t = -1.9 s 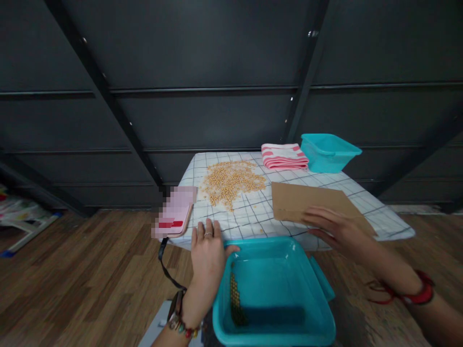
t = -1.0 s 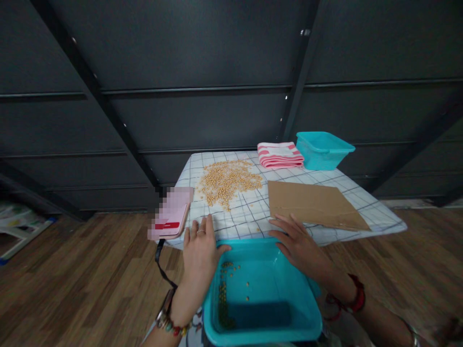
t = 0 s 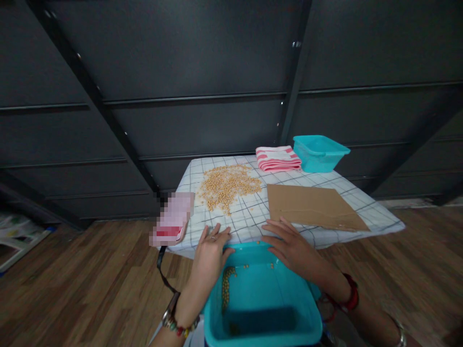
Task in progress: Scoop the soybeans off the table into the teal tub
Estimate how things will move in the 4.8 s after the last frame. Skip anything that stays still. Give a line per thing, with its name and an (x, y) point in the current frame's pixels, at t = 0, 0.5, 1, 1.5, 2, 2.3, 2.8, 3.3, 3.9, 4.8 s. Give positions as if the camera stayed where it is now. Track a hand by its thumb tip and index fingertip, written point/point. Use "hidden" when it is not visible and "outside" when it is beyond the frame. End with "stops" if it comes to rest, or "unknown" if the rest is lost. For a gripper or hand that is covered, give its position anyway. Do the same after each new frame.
left hand: (229, 248)/(233, 238) (231, 250)/(233, 239) (229, 249)/(233, 238) (230, 249)/(234, 237) (219, 245)/(224, 224) (220, 269)/(215, 235) (216, 257)/(223, 229) (221, 249)/(230, 229) (226, 248)/(230, 227) (227, 249)/(231, 227)
right hand: (269, 245)/(262, 242) (271, 245)/(261, 244) (264, 246)/(254, 236) (268, 244)/(252, 232) (270, 242)/(252, 233) (264, 255)/(251, 239) (276, 244)/(251, 234) (276, 248)/(248, 237) (269, 248)/(250, 240) (265, 250)/(250, 241)

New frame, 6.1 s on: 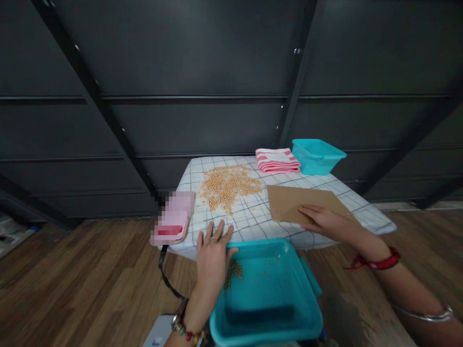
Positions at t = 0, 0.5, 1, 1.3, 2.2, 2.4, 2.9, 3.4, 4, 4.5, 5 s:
teal plastic tub with soybeans: (265, 292) (266, 293) (264, 292) (264, 292) (266, 294) (266, 293) (265, 295) (265, 290) (265, 289) (264, 286) (265, 283)
brown cardboard sheet: (309, 206) (312, 207) (312, 207) (312, 207) (312, 207) (312, 207) (312, 207) (312, 207) (309, 207) (303, 193) (295, 189)
right hand: (303, 221)/(295, 209) (304, 233)/(288, 222) (289, 248)/(266, 233) (289, 251)/(262, 237) (286, 254)/(262, 238) (275, 253)/(259, 235) (266, 245)/(252, 234) (278, 233)/(269, 219) (327, 223)/(311, 214) (330, 196)/(315, 191) unknown

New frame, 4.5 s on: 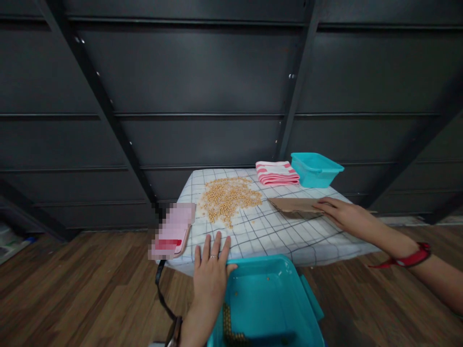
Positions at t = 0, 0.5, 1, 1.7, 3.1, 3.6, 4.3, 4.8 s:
brown cardboard sheet: (302, 206) (295, 202) (286, 197) (293, 211) (297, 220) (303, 224) (313, 230) (310, 227)

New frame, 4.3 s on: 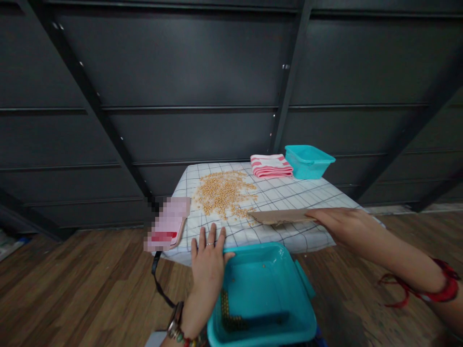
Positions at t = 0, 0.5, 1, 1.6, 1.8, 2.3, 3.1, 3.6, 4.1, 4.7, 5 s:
brown cardboard sheet: (302, 216) (299, 214) (303, 217) (291, 222) (284, 217) (291, 216) (308, 229) (312, 233) (311, 238) (318, 243) (318, 254)
right hand: (331, 219)/(307, 218) (331, 221)/(306, 217) (336, 225)/(309, 221) (319, 226)/(295, 224) (306, 223)/(287, 220) (321, 224)/(298, 222) (339, 239)/(316, 234) (345, 245)/(317, 237) (348, 249)/(320, 242) (355, 253)/(327, 248) (362, 265)/(331, 260)

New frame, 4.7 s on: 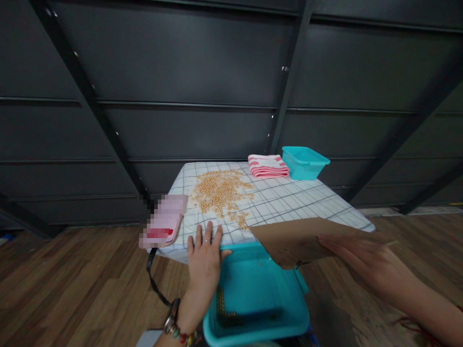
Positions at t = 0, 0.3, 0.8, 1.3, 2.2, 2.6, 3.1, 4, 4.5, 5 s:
brown cardboard sheet: (313, 241) (313, 252) (314, 245) (310, 242) (303, 239) (300, 243) (306, 244) (301, 241) (306, 255) (306, 261)
right hand: (348, 251)/(321, 246) (354, 262)/(325, 257) (354, 254)/(326, 249) (346, 249)/(321, 244) (335, 248)/(310, 240) (332, 253)/(307, 244) (343, 254)/(313, 246) (334, 250)/(307, 239) (342, 264)/(312, 253) (343, 269)/(314, 259)

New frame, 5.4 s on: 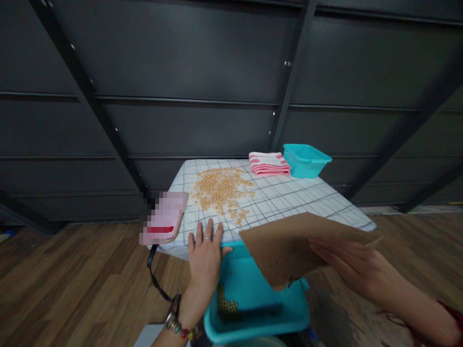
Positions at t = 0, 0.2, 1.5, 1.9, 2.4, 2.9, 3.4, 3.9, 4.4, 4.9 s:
brown cardboard sheet: (302, 247) (303, 260) (287, 213) (287, 230) (283, 223) (282, 218) (283, 225) (289, 239) (290, 233) (298, 225)
right hand: (335, 258)/(308, 246) (339, 267)/(311, 257) (313, 218)/(295, 217) (315, 235)/(295, 231) (309, 227)/(291, 226) (308, 223)/(289, 222) (312, 231)/(292, 228) (320, 242)/(298, 238) (318, 239)/(296, 233) (330, 235)/(305, 226)

